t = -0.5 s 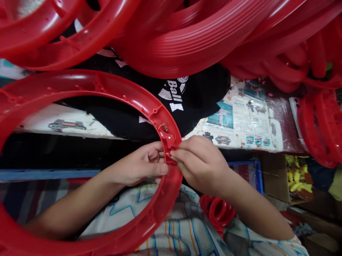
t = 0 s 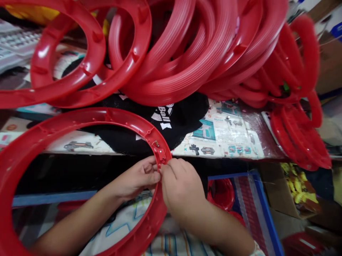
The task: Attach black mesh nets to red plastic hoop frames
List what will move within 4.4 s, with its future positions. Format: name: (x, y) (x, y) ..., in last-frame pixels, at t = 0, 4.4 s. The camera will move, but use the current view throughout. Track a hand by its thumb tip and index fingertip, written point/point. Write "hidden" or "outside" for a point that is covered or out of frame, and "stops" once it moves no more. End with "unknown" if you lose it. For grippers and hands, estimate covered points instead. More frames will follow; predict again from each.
red plastic hoop frame: (80, 188) (237, 150)
right hand: (164, 172)/(161, 175) (156, 139)/(165, 122)

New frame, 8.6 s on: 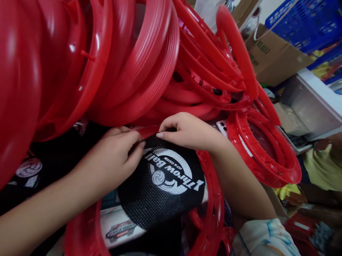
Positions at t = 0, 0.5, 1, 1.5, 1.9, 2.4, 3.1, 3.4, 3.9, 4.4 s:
red plastic hoop frame: (145, 206) (152, 190) (150, 187) (150, 186) (149, 185) (149, 187) (151, 184) stops
left hand: (144, 142)/(139, 152) (144, 142)/(137, 155) (143, 141)/(137, 153) (143, 142)/(134, 154) (141, 144)/(152, 137) (149, 140)/(148, 144) (147, 137)/(143, 145) stops

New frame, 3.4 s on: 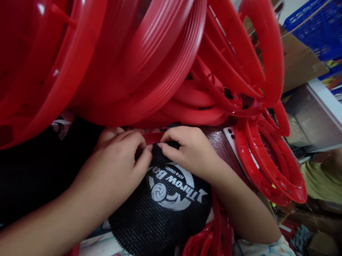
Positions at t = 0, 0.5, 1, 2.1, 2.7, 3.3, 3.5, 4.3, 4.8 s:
left hand: (147, 145)/(142, 155) (146, 147)/(141, 156) (144, 146)/(139, 156) (144, 154)/(160, 148) (147, 159)/(167, 152) (146, 158)/(167, 148) (148, 160)/(167, 148) (147, 170)/(166, 150) (155, 171)/(172, 154)
right hand: (161, 143)/(162, 145) (159, 144)/(162, 146) (166, 144)/(158, 147) (174, 143)/(172, 149) (177, 144)/(178, 152) (178, 143)/(179, 152) (178, 142)/(179, 152) (184, 149)/(182, 154) (192, 152)/(186, 157)

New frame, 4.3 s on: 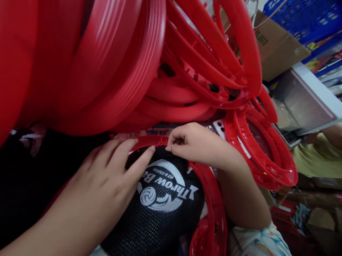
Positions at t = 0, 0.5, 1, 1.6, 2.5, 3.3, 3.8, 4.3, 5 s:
red plastic hoop frame: (134, 213) (135, 211) (135, 210) (134, 216) outside (134, 252) (131, 252) (132, 250) outside
black mesh net with white logo: (150, 200) (150, 200) (150, 199) (149, 202) (150, 212) (141, 220) (139, 218) (140, 216) (140, 222)
left hand: (133, 172)/(153, 150) (142, 173)/(160, 154) (142, 173)/(159, 154) (142, 171)/(159, 152) (140, 193)/(148, 163) (158, 164)/(160, 155) (158, 166)/(161, 158) (156, 164)/(163, 152) (147, 165)/(147, 161)
right hand: (171, 147)/(169, 152) (179, 148)/(174, 155) (181, 147)/(179, 154) (176, 146)/(176, 152) outside/(155, 249) (170, 156)/(169, 157) (171, 152)/(170, 155) (171, 152)/(172, 157) (173, 164)/(178, 168)

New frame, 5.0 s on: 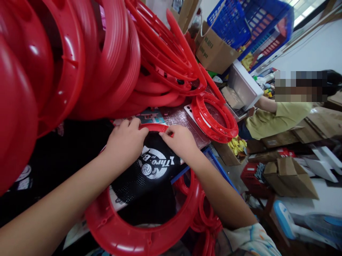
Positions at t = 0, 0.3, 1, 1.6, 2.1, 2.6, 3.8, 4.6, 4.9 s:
red plastic hoop frame: (143, 188) (142, 188) (143, 189) (144, 190) (144, 190) (144, 191) (143, 191) (139, 195) (140, 196)
left hand: (143, 134)/(142, 134) (147, 135)/(146, 132) (149, 133)/(153, 134) (150, 133)/(153, 132) (150, 135)/(155, 133) (149, 135)/(153, 134) (148, 136)/(153, 133) (137, 140)/(136, 135) (154, 138)/(158, 133)
right hand: (160, 132)/(164, 136) (158, 139)/(161, 142) (157, 138)/(159, 141) (161, 130)/(161, 134) (161, 129)/(161, 134) (162, 130)/(162, 134) (169, 131)/(169, 136) (157, 145)/(163, 147) (161, 140)/(164, 142)

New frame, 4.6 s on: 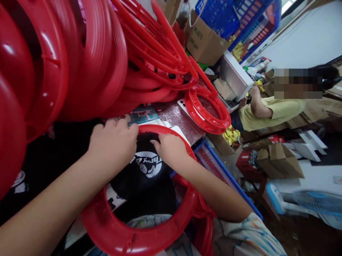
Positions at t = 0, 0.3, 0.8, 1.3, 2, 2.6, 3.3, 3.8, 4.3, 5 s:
red plastic hoop frame: (140, 189) (141, 189) (140, 189) (139, 189) (140, 189) (141, 191) (140, 191) (140, 195) (140, 197) (139, 202)
black mesh net with white logo: (139, 166) (142, 167) (143, 164) (143, 164) (145, 163) (146, 163) (146, 163) (143, 165) (137, 175) (136, 184)
left hand: (133, 137)/(131, 132) (150, 134)/(154, 129) (151, 137)/(156, 132) (150, 138)/(156, 132) (149, 140)/(161, 133) (149, 141)/(161, 133) (150, 141)/(161, 133) (140, 136)/(156, 129) (152, 139)/(157, 133) (155, 140)/(160, 137)
right hand: (154, 140)/(160, 143) (157, 136)/(161, 138) (164, 132)/(160, 132) (163, 131)/(161, 132) (169, 132)/(169, 135) (170, 133)/(169, 136) (170, 134)/(169, 136) (165, 148)/(168, 154) (159, 151)/(160, 147) (159, 145)/(160, 143)

